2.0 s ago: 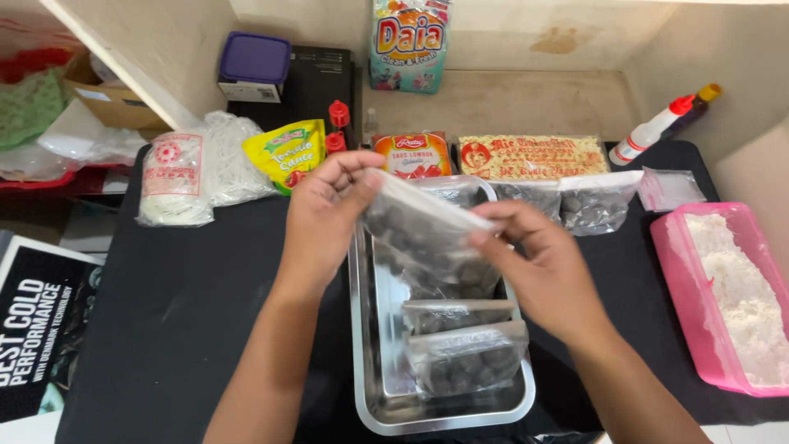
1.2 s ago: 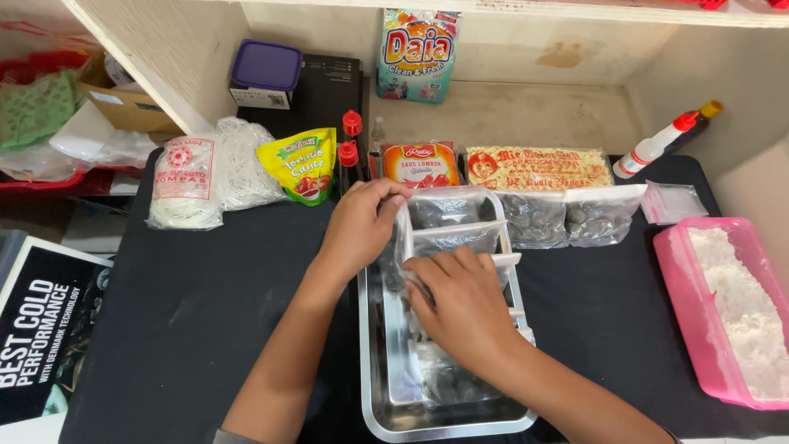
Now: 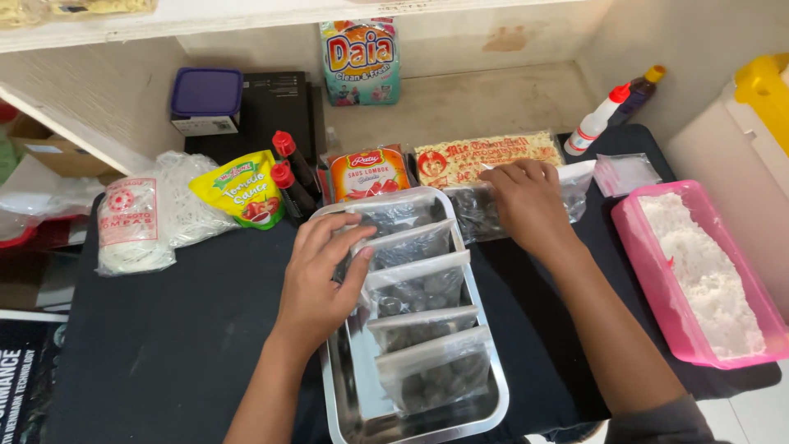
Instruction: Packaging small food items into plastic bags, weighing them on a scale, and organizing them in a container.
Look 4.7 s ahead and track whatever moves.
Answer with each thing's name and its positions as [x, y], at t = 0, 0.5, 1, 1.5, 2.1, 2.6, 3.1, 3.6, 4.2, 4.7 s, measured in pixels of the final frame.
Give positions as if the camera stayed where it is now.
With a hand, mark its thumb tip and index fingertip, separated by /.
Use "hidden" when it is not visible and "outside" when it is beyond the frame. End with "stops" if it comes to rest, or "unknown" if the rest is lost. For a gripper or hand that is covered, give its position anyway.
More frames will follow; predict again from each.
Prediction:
zip bag of dark food pieces: [359, 257] [344, 242] stops
zip bag of dark food pieces: [478, 212] [482, 206] [474, 211] [413, 335] [380, 328] [329, 365] [350, 345] [353, 343] [355, 332] [355, 332]
left hand: [367, 250]/[373, 228] [356, 258]/[368, 249] [386, 272]/[390, 238] [373, 314]/[379, 301] [346, 307]/[352, 304] [343, 306]/[353, 300] [355, 297]/[364, 284] [352, 307]/[357, 292] [384, 415]/[359, 327] [360, 375]/[364, 305]
right hand: [491, 193]/[485, 181] [495, 199]/[498, 194] [504, 200]/[505, 201] [452, 328]/[444, 286] [456, 314]/[440, 301] [364, 425]/[354, 411] [384, 394]/[374, 387] [367, 397]/[368, 385] [388, 426]/[383, 359] [397, 416]/[390, 354]

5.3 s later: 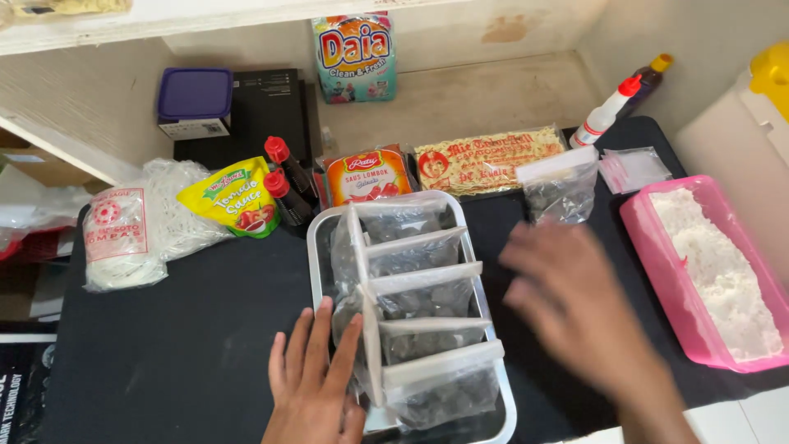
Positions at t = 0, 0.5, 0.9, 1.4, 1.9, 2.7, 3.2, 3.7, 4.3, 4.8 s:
zip bag of dark food pieces: [558, 186] [556, 196] [553, 221] [457, 341] [427, 337] outside [376, 430] [386, 413] [386, 405] [386, 401]
left hand: [348, 402]/[359, 317] [338, 356]/[342, 306] [349, 305]/[365, 275] [392, 338]/[424, 337] [370, 328]/[399, 318] [322, 383]/[330, 376] [347, 375]/[363, 362] [335, 406]/[335, 370] [362, 398]/[361, 355] [344, 375]/[299, 323]
right hand: [512, 292]/[505, 257] [571, 171]/[564, 163] [585, 210]/[575, 215] [476, 323]/[478, 338] [474, 325]/[462, 307] outside/[426, 442] outside [435, 432]/[420, 429] [431, 411]/[424, 400] outside/[424, 416]

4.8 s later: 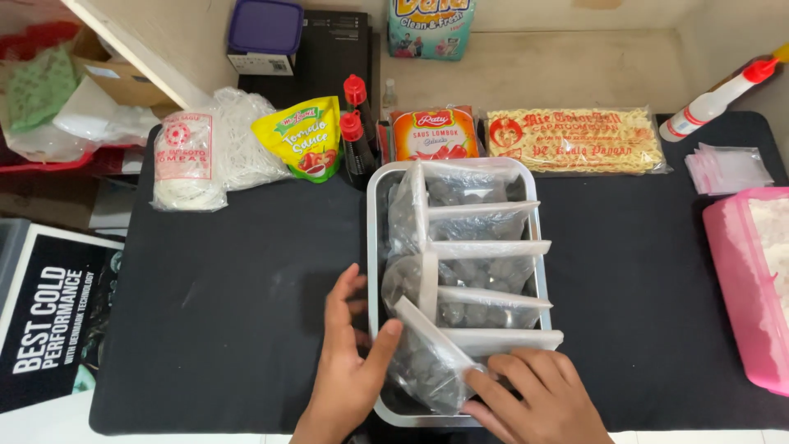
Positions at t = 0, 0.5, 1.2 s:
left hand: [397, 325]/[355, 269] [390, 301]/[362, 255] [375, 285]/[372, 314]
right hand: [461, 405]/[468, 379] [518, 410]/[509, 383] [554, 328]/[530, 313]

